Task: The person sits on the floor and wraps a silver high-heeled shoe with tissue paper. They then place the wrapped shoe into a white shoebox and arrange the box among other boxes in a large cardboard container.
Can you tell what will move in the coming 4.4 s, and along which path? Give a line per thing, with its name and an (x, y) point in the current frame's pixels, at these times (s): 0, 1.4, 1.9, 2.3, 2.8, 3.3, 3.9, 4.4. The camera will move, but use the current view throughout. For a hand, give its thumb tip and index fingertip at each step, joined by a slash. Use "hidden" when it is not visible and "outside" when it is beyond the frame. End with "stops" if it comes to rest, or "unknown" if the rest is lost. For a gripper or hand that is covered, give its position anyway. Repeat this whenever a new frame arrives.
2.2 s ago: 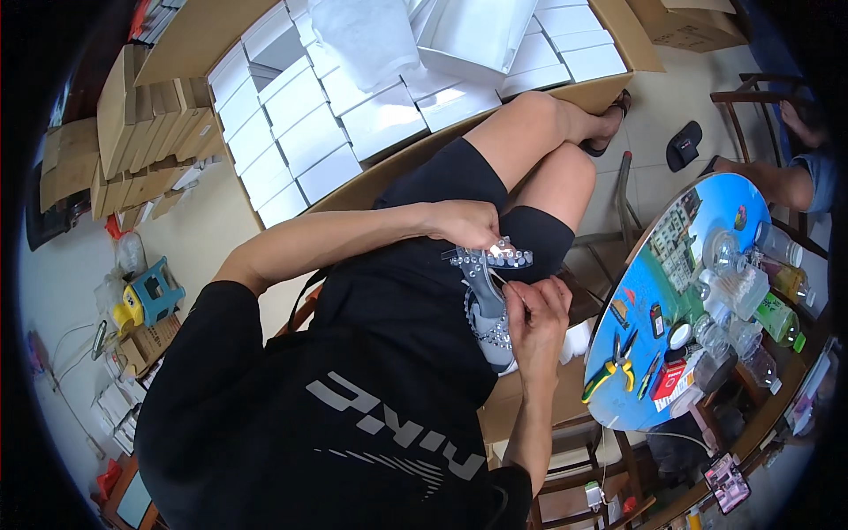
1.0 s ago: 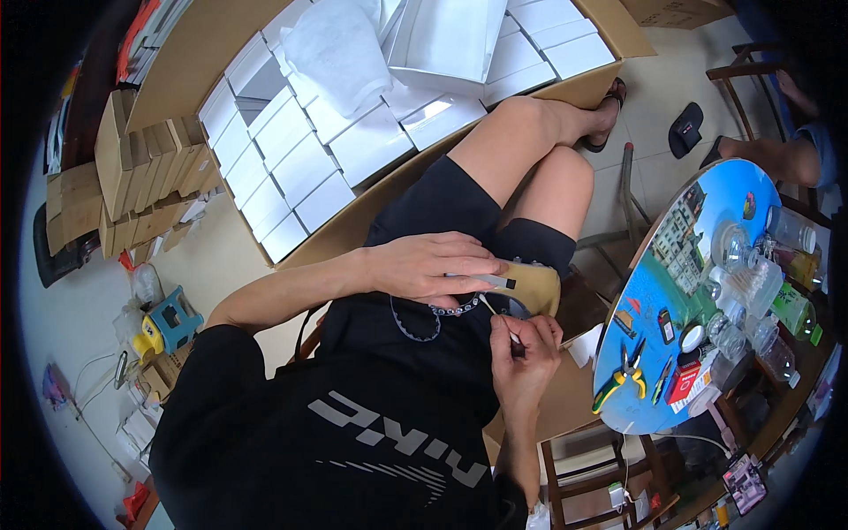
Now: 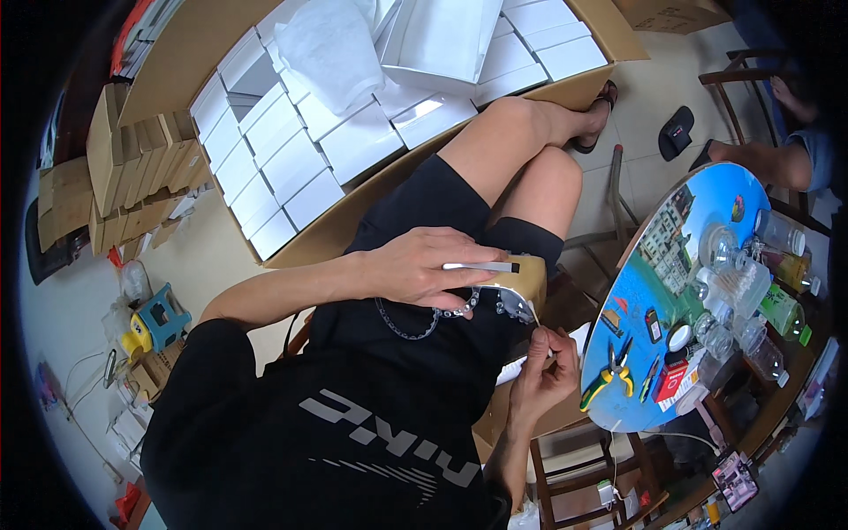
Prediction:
silver studded high-heeled sandal: (504, 285) (489, 329) (486, 334) (487, 332) (485, 334) (488, 332) (470, 309) (468, 306)
cotton swab: (537, 319) (526, 299) (498, 308) (501, 304) (493, 310) (511, 308) hidden hidden
white shoe toe insert: hidden (512, 375) (506, 382) (510, 383) (505, 385) (507, 382) (486, 346) (479, 343)
left hand: (458, 312)/(496, 272) (487, 263)/(482, 278) (491, 276)/(480, 286) (498, 269)/(484, 288) (498, 271)/(485, 289) (495, 266)/(488, 283) (475, 251)/(468, 264) (478, 256)/(477, 266)
right hand: (535, 330)/(536, 333) (539, 307)/(543, 298) (513, 313)/(516, 302) (516, 310)/(518, 302) (510, 313)/(511, 307) (523, 313)/(524, 310) (726, 373)/(726, 372) (720, 347)/(719, 345)

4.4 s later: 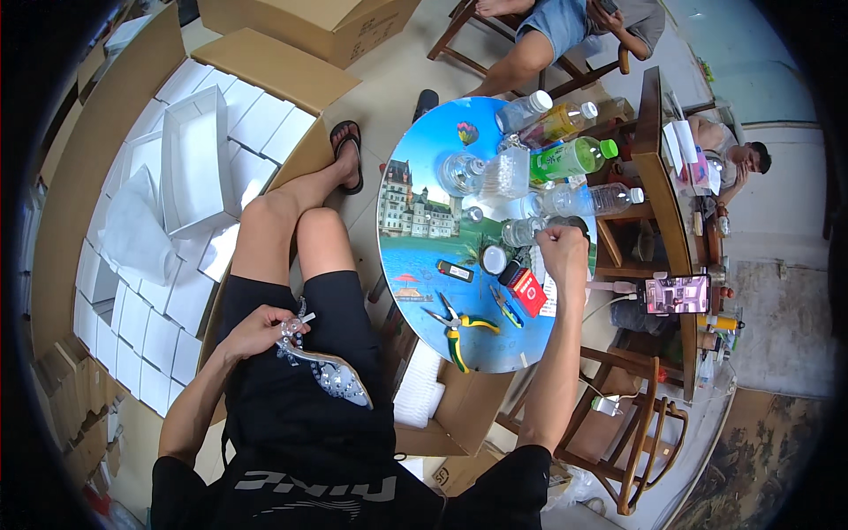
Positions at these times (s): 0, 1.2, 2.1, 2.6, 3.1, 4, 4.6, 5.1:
silver studded high-heeled sandal: (321, 364) (334, 358) (336, 360) (338, 360) (335, 360) (332, 362) (330, 360) (319, 312)
cotton swab: hidden (329, 330) (327, 335) (331, 333) (326, 334) (331, 332) (341, 328) (358, 315)
left hand: (300, 325)/(307, 332) (320, 315)/(324, 322) (321, 316)/(325, 322) (320, 313)/(326, 318) (321, 311)/(323, 323) (319, 310)/(316, 332) (316, 315)/(314, 329) (304, 366)/(309, 328)
right hand: (544, 233)/(546, 232) (336, 325)/(341, 328) (335, 328)/(341, 330) (336, 328)/(342, 328) (335, 329)/(341, 327) (338, 329)/(343, 326) (352, 328)/(356, 324) (363, 325)/(369, 330)

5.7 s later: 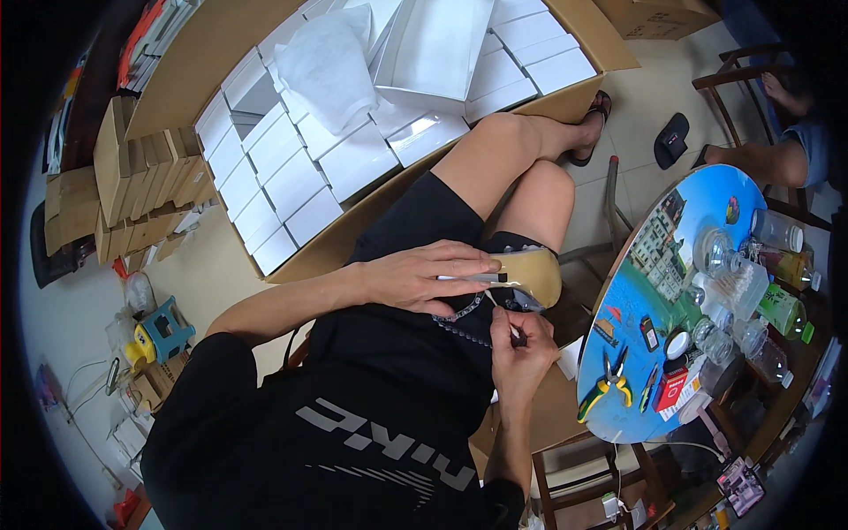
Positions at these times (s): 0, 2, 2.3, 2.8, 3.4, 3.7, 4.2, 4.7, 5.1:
silver studded high-heeled sandal: (510, 278) (508, 271) (512, 271) (505, 262) (498, 240) (520, 258) (514, 278) (505, 267) (500, 265)
cotton swab: (493, 299) (521, 293) (532, 290) (554, 303) hidden hidden hidden hidden hidden
white shoe toe insert: hidden hidden hidden hidden (546, 229) (569, 237) (556, 257) (541, 239) (541, 231)
left hand: (452, 319)/(488, 286) (466, 320)/(493, 262) (467, 320)/(492, 261) (458, 301)/(477, 247) (456, 233)/(463, 216) (454, 252)/(472, 262) (467, 278)/(480, 296) (474, 299)/(481, 297) (470, 287)/(471, 288)
right hand: (498, 312)/(503, 318) (525, 306)/(524, 309) (532, 303)/(533, 305) (559, 318)/(558, 318) (719, 364)/(724, 365) (560, 367)/(571, 358) (463, 322)/(467, 301) (492, 309)/(499, 284) (500, 313)/(498, 307)

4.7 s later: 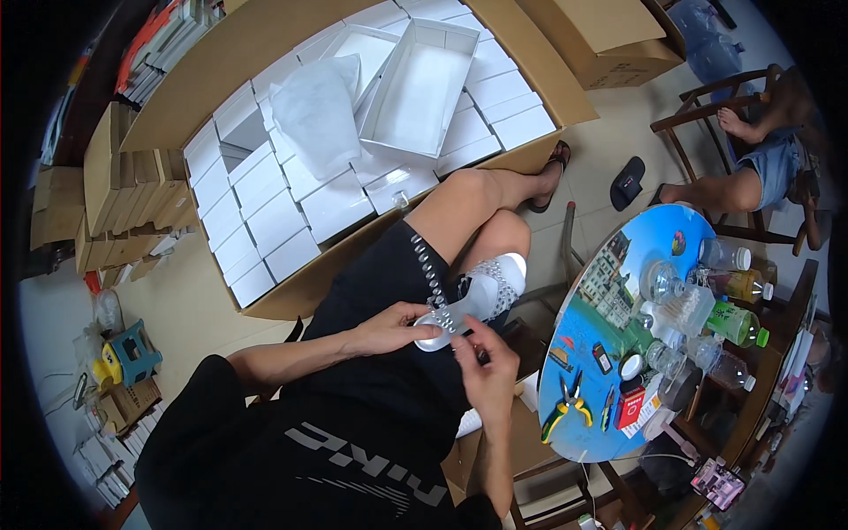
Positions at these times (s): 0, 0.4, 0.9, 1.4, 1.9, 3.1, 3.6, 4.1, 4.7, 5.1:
silver studded high-heeled sandal: (468, 305) (463, 303) (476, 333) (470, 273) (465, 277) (438, 257) (435, 257) (448, 284) (460, 259) (467, 257)
white shoe toe insert: (500, 280) (499, 272) (541, 303) (515, 230) (475, 281) (467, 271) (539, 279) (489, 243) (498, 206) (494, 209)
left hand: (440, 334)/(446, 332) (437, 323)/(437, 324) (422, 343)/(429, 338) (436, 337)/(432, 303) (435, 327)/(426, 309) (384, 265)/(398, 274) (387, 280)/(396, 283) (434, 330)/(421, 310) (426, 295)/(430, 295) (375, 265)/(383, 262)
right hand: (457, 341)/(462, 319) (463, 346)/(461, 341) (458, 321)/(463, 293) (425, 345)/(456, 313) (473, 311)/(480, 304) (454, 333)/(441, 314) (535, 291)/(539, 287) (486, 260)/(509, 237) (432, 311)/(454, 272) (438, 304)/(456, 272)

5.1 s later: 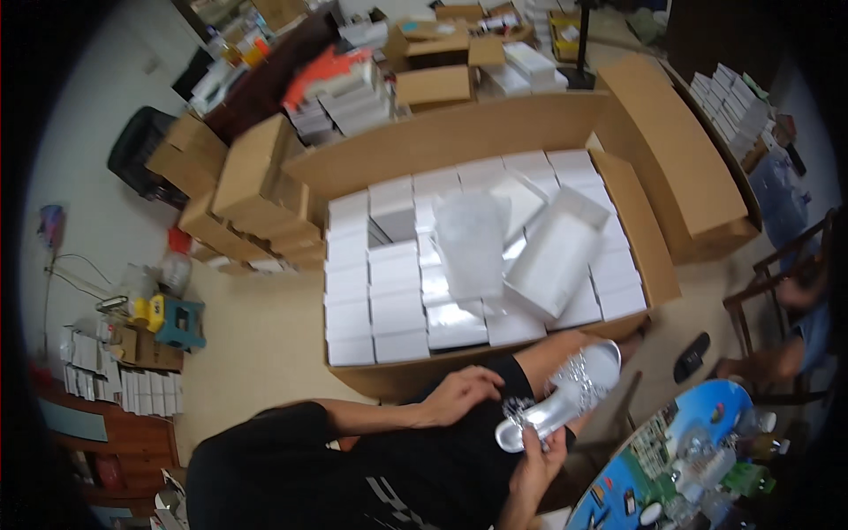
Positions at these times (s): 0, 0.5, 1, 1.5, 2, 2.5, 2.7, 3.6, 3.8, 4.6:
silver studded high-heeled sandal: (559, 400) (536, 420) (545, 422) (543, 447) (538, 452) (529, 449) (523, 454) (523, 456) (522, 451) (583, 425)
white shoe toe insert: (591, 368) (562, 382) (570, 389) (565, 413) (558, 416) (536, 411) (529, 416) (533, 417) (532, 411) hidden
white tissue wrapping bag: (556, 256) (556, 256) (556, 256) (569, 243) (570, 245) (588, 322) (570, 328) (562, 349) (571, 351) (565, 374)
left hand: (485, 384)/(489, 384) (453, 250)/(451, 241) (557, 271)/(557, 262) (554, 268)/(545, 262) (557, 264)/(548, 262) (542, 363)/(545, 358) (527, 374)/(531, 366) (516, 391)/(528, 385) (511, 389)/(537, 383) (542, 413)/(599, 382)
right hand: (525, 429)/(545, 409) (508, 450)/(532, 427) (524, 447)/(542, 429) (535, 472)/(566, 466) (527, 480)/(561, 486) (527, 480)/(558, 467) (525, 483)/(538, 467) (523, 482)/(528, 469) (524, 472)/(529, 458) (602, 452)/(596, 423)

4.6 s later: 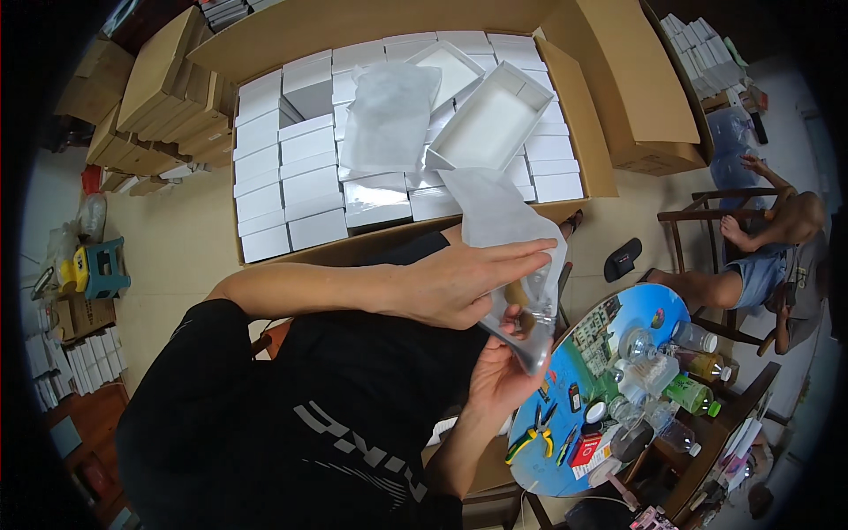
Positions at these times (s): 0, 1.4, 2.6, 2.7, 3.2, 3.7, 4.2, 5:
white tissue wrapping bag: (510, 245) (531, 287) (516, 268) (528, 296) (481, 322) (450, 322) (451, 330) (434, 316)
shoe wrapped in white tissue: (390, 119) (390, 119) (390, 119) (390, 119) (399, 107) (437, 56) (487, 123) (510, 164)
left hand: (478, 295)/(543, 262) (431, 375)/(467, 364) (499, 285)/(517, 282) (476, 254)/(485, 274) (379, 120)/(378, 107) (428, 58)/(437, 49) (453, 157)/(464, 159) (411, 280)/(449, 290)
right hand: (545, 342)/(536, 309) (524, 295)/(543, 276) (514, 325)/(536, 313) (528, 334)/(551, 327) (501, 352)/(518, 341) (467, 347)/(478, 339) (449, 356)/(460, 347) (451, 405)/(452, 402)

